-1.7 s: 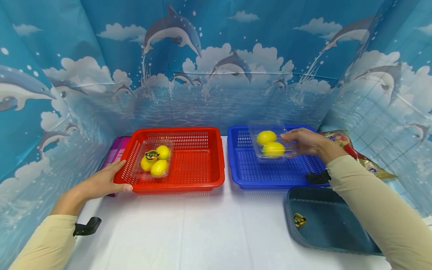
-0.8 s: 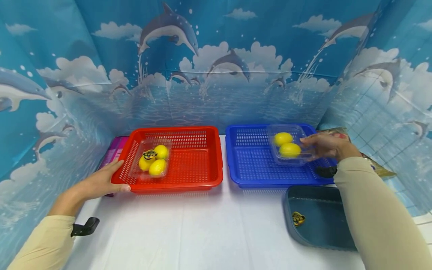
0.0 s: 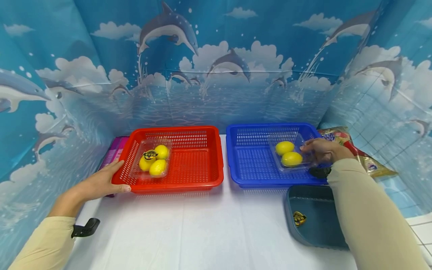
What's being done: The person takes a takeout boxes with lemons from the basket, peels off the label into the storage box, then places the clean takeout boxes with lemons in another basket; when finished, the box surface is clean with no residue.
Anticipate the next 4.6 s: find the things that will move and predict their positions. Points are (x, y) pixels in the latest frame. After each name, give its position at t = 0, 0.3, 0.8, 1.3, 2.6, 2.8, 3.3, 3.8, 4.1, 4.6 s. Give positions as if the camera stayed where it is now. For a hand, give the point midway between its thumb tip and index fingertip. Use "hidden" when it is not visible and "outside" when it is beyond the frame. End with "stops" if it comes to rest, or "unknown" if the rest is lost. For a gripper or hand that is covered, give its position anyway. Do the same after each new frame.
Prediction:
right hand: (306, 148) (310, 146) (311, 146) (309, 135) (241, 152) (230, 160) (228, 164) (233, 166) stops

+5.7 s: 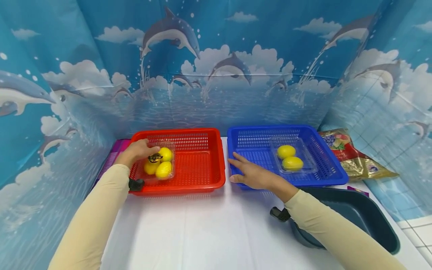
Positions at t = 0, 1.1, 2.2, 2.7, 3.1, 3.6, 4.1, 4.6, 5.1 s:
black and gold label sticker: (155, 157) (158, 157) (159, 158) (160, 160) (161, 161) (160, 162) (161, 157) (161, 153) (158, 149)
left hand: (160, 145) (162, 144) (162, 145) (164, 147) (164, 148) (165, 146) (165, 143) (163, 138) (159, 133)

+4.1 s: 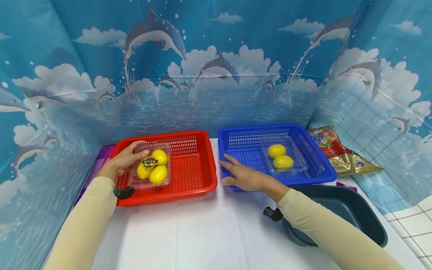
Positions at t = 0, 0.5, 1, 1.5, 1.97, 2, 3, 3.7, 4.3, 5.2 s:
clear plastic box with three lemons: (151, 165) (152, 161) (149, 159) (153, 156) (153, 158) (154, 158) (167, 162) (182, 180) (196, 199) (214, 218)
black and gold label sticker: (150, 162) (150, 158) (147, 154) (150, 151) (151, 153) (152, 153) (165, 156) (179, 175) (193, 193) (212, 212)
left hand: (154, 147) (152, 142) (147, 138) (149, 135) (150, 136) (150, 136) (157, 139) (168, 155) (181, 172) (200, 191)

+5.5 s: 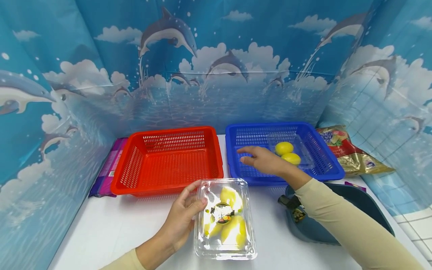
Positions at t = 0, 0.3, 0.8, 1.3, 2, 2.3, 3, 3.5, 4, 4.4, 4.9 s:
left hand: (210, 189) (214, 195) (216, 195) (217, 196) (217, 197) (211, 197) (220, 212) (219, 214) unknown
right hand: (245, 155) (246, 154) (245, 155) (244, 155) (246, 154) (248, 151) (232, 198) (229, 211) (231, 209) stops

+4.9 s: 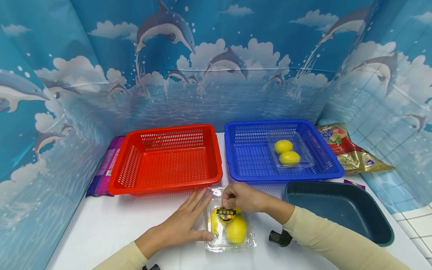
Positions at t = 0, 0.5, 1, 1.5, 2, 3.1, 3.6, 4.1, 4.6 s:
black and gold label sticker: (226, 213) (226, 213) (227, 214) (227, 213) (227, 213) (227, 214) (227, 206) (228, 206) (234, 202)
right hand: (232, 206) (232, 206) (233, 206) (232, 206) (232, 206) (232, 206) (233, 201) (233, 201) (240, 196)

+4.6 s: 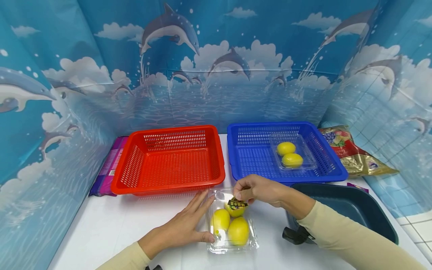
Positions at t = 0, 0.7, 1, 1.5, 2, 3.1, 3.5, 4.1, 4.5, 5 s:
black and gold label sticker: (237, 203) (276, 192) (289, 199) (300, 211) (312, 212) (319, 212) (318, 214) stops
right hand: (243, 198) (282, 186) (295, 192) (305, 201) (318, 203) (324, 204) (323, 206) (322, 210) stops

